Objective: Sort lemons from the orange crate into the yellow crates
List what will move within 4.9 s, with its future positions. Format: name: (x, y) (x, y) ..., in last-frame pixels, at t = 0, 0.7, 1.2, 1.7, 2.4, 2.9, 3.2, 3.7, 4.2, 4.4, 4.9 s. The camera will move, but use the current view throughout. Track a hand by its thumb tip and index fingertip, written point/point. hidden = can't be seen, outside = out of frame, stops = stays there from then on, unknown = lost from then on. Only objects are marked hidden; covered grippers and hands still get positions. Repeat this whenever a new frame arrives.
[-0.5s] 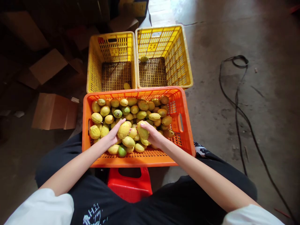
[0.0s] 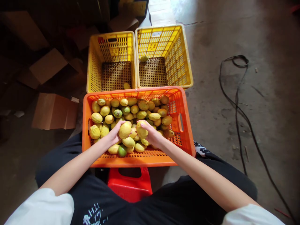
left hand: (126, 120)/(131, 122) (130, 121)/(132, 121) (134, 125)/(131, 121) (130, 123)/(132, 123) (130, 122)/(130, 122) (125, 120)/(128, 121) (125, 121)/(130, 121) (131, 123)/(128, 123) (126, 118)/(131, 119) (123, 120)/(129, 119) (128, 118)/(125, 120)
right hand: (138, 124)/(138, 123) (139, 123)/(138, 125) (138, 124)/(140, 125) (141, 122)/(136, 123) (140, 121)/(137, 130) (139, 122)/(142, 127) (139, 119)/(140, 126) (138, 121)/(140, 122) (140, 119)/(140, 124) (141, 116)/(138, 120) (140, 119)/(139, 121)

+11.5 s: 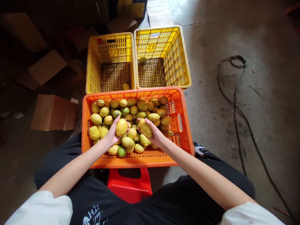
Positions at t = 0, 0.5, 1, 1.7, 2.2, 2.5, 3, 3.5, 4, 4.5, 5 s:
left hand: (122, 116)/(124, 118) (121, 115)/(124, 118) (124, 118)/(127, 117) (126, 121)/(120, 121) (123, 113)/(123, 119) (126, 118)/(123, 120) (120, 118)/(126, 118) (125, 119)/(125, 121) (123, 118)/(124, 122) (125, 115)/(128, 120) (131, 119)/(127, 122)

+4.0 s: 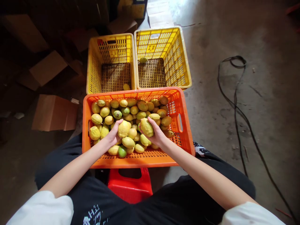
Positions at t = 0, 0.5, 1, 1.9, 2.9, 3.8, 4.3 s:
left hand: (124, 118)/(125, 122) (126, 115)/(128, 121) (131, 119)/(127, 122) (124, 117)/(124, 120) (127, 120)/(124, 120) (128, 118)/(125, 121) (125, 116)/(125, 118)
right hand: (143, 116)/(144, 120) (141, 120)/(142, 123) (140, 119)/(141, 123) (143, 116)/(141, 121) (139, 121)/(141, 122) (141, 117)/(140, 121) (141, 119)/(140, 121)

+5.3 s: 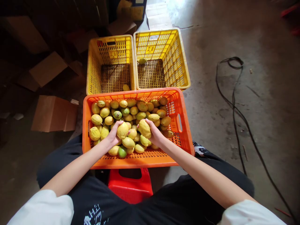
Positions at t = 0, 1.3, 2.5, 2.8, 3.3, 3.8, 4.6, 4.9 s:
left hand: (124, 120)/(123, 121) (125, 117)/(124, 118) (126, 119)/(124, 121) (124, 119)/(124, 121) (121, 121)/(119, 122) (128, 124)/(125, 124) (126, 126)/(128, 125) (128, 128)/(123, 128)
right hand: (142, 116)/(141, 123) (140, 116)/(139, 122) (140, 120)/(139, 125) (140, 121)/(139, 122) (144, 119)/(143, 124) (145, 124)/(145, 126) stops

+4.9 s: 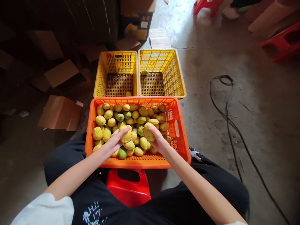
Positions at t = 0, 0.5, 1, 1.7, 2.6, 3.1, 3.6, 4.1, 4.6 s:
left hand: (130, 128)/(126, 128) (126, 126)/(129, 125) (131, 125)/(127, 124) (132, 128)/(130, 127) (130, 125)/(128, 126) (129, 122)/(131, 124) (132, 126)/(125, 126) (128, 121)/(128, 123) (127, 124)/(124, 124)
right hand: (145, 125)/(147, 126) (146, 122)/(143, 125) (145, 122)/(145, 128) (143, 123)/(143, 127) (142, 121)/(144, 126) (141, 123)/(141, 127) (139, 125)/(143, 125) (142, 123)/(143, 127) (142, 123)/(143, 126)

